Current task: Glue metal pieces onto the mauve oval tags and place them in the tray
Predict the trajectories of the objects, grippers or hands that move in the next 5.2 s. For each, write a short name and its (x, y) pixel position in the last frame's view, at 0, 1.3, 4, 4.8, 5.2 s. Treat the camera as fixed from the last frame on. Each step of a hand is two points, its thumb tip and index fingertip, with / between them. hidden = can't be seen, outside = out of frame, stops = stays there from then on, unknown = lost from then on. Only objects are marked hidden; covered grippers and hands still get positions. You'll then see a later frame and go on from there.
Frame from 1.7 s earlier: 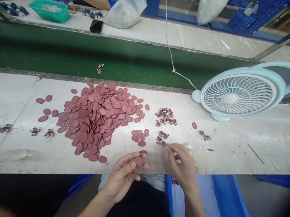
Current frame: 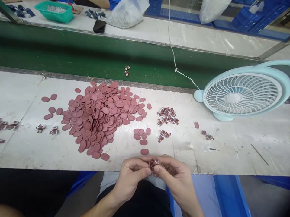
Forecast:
clear plastic glue bottle: (199, 147) (199, 147) hidden (186, 178) (182, 175)
mauve oval tag: (152, 165) (187, 184) hidden hidden hidden
mauve oval tag: hidden (146, 130) hidden (152, 165) (152, 165)
small metal ornament: (155, 162) (187, 184) hidden hidden hidden
left hand: (151, 169)/(150, 170) (147, 133)/(146, 131) unknown
right hand: (156, 167)/(154, 162) (188, 185)/(188, 184) (202, 152)/(188, 148) (175, 180)/(177, 163) (170, 173)/(173, 161)

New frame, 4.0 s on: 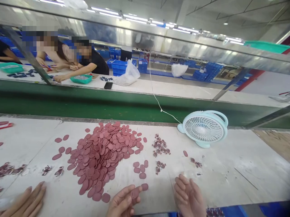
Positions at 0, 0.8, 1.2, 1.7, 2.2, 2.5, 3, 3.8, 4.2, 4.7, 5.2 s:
clear plastic glue bottle: hidden (178, 202) (175, 199) (177, 202) (180, 204) (192, 177) (193, 174) stops
mauve oval tag: hidden (152, 195) (151, 194) (151, 194) (152, 195) (150, 194) (148, 193) (146, 193) (152, 195) stops
small metal ornament: hidden hidden hidden hidden (160, 163) (160, 163) (161, 163) (165, 176) (154, 187) stops
right hand: (188, 177)/(178, 175) (169, 201)/(170, 188) (165, 196)/(167, 186) (167, 198)/(168, 186) (174, 202)/(172, 189) (195, 176)/(188, 168) (164, 169)/(164, 166) (166, 181)/(164, 179) (154, 197)/(152, 192) (154, 198)/(156, 198) (154, 198)/(157, 199)

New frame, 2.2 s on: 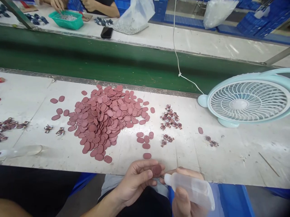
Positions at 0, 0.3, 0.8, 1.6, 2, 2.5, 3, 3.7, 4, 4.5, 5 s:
clear plastic glue bottle: (190, 187) (207, 157) (207, 153) stops
mauve oval tag: (156, 171) (154, 169) (151, 167) (149, 167) (155, 170) (156, 171) (156, 170) (189, 176) (216, 199) (194, 188) (193, 186)
mauve oval tag: hidden hidden hidden hidden hidden hidden hidden hidden (153, 135) (160, 153) (154, 160)
small metal ornament: (171, 139) (171, 139) (171, 140) (175, 155) (160, 168) (160, 169) (160, 168) (199, 179) (226, 205) (197, 190) (197, 187)
left hand: (153, 171)/(157, 162) (151, 170)/(155, 162) (148, 167)/(152, 160) (148, 168)/(151, 160) (153, 177)/(155, 165) (156, 176)/(154, 179) (156, 173)/(155, 180) (156, 149)/(159, 145) (154, 138)/(158, 137) (161, 156)/(160, 151) (155, 158)/(150, 156)
right hand: (185, 187)/(183, 172) (213, 158)/(204, 147) (174, 144)/(173, 141) (173, 157)/(171, 154) (159, 174)/(156, 168) (158, 175)/(160, 174) (158, 175)/(161, 174) (197, 180)/(195, 177) (223, 203)/(221, 200) (194, 187)/(195, 186) (196, 185)/(196, 185)

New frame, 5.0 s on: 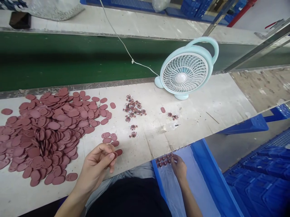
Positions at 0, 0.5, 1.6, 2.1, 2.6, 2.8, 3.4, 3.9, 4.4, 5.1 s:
clear plastic glue bottle: (169, 127) (169, 127) (148, 162) (152, 162) (149, 163) (165, 143) (166, 129) stops
mauve oval tag: (114, 156) (117, 166) (121, 163) (121, 164) (120, 163) (116, 164) (114, 163) (112, 163) (117, 164) (119, 163)
small metal ornament: (133, 134) (133, 134) (133, 134) (133, 134) (133, 134) (133, 134) (133, 134) (135, 134) (124, 159) (126, 159)
left hand: (114, 154)/(110, 154) (112, 168)/(115, 159) (119, 166)/(123, 156) (118, 166)/(123, 156) (117, 165)/(122, 157) (113, 166)/(117, 157) (110, 166)/(114, 157) (109, 165)/(114, 156) (115, 167)/(116, 157) (118, 166)/(119, 170)
right hand: (173, 155)/(174, 155) (182, 134)/(171, 132) (135, 164)/(138, 154) (142, 164)/(142, 153) (139, 169)/(141, 155) (169, 142)/(158, 137) (172, 131)/(161, 127) (133, 136)/(131, 134) (121, 163)/(115, 160) (123, 165)/(117, 161)

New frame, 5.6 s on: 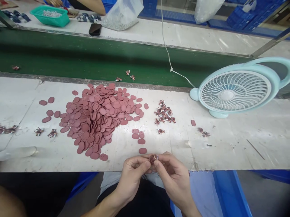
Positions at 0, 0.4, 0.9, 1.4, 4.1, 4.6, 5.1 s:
clear plastic glue bottle: (196, 144) (196, 144) (196, 144) (196, 144) hidden (198, 143) (174, 150)
mauve oval tag: (152, 160) (164, 160) (207, 182) (195, 178) hidden hidden hidden
mauve oval tag: hidden hidden (138, 130) (133, 129) hidden (144, 154) (147, 157)
small metal ornament: (155, 158) (167, 157) (212, 183) (198, 179) hidden hidden hidden
left hand: (151, 161)/(151, 165) (153, 160)/(155, 157) (137, 131)/(139, 131) (136, 131)/(134, 129) unknown
right hand: (157, 163)/(154, 158) (171, 159)/(168, 155) (214, 183)/(211, 182) (193, 176)/(195, 174) (198, 142)/(189, 139) (201, 143)/(197, 138) (182, 147)/(169, 146)

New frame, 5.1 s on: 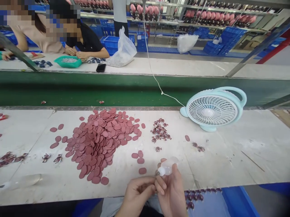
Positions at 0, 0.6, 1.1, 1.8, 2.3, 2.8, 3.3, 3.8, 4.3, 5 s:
clear plastic glue bottle: (168, 167) (179, 175) (171, 183) (170, 187) (172, 186) (174, 184) (188, 157) stops
mauve oval tag: (145, 176) (148, 179) (146, 181) (146, 181) (146, 182) (146, 181) (143, 177) (130, 172) (125, 174) (134, 176)
small metal ornament: (101, 102) (101, 102) (101, 102) (101, 102) (101, 102) (101, 102) (101, 102) (101, 102) (138, 108) hidden
left hand: (158, 184)/(161, 186) (145, 179)/(149, 173) (144, 182)/(148, 175) (144, 182)/(147, 174) (144, 181)/(146, 174) (145, 180)/(147, 174) (140, 178)/(143, 171) (127, 173)/(132, 166) (122, 174)/(126, 168) (132, 174)/(136, 169)
right hand: (173, 164)/(163, 163) (175, 174)/(170, 167) (162, 183)/(166, 173) (160, 187)/(165, 174) (163, 188)/(166, 175) (170, 182)/(168, 173) (192, 158)/(191, 152) (143, 108)/(144, 105) (149, 108)/(151, 106) (157, 154)/(157, 152)

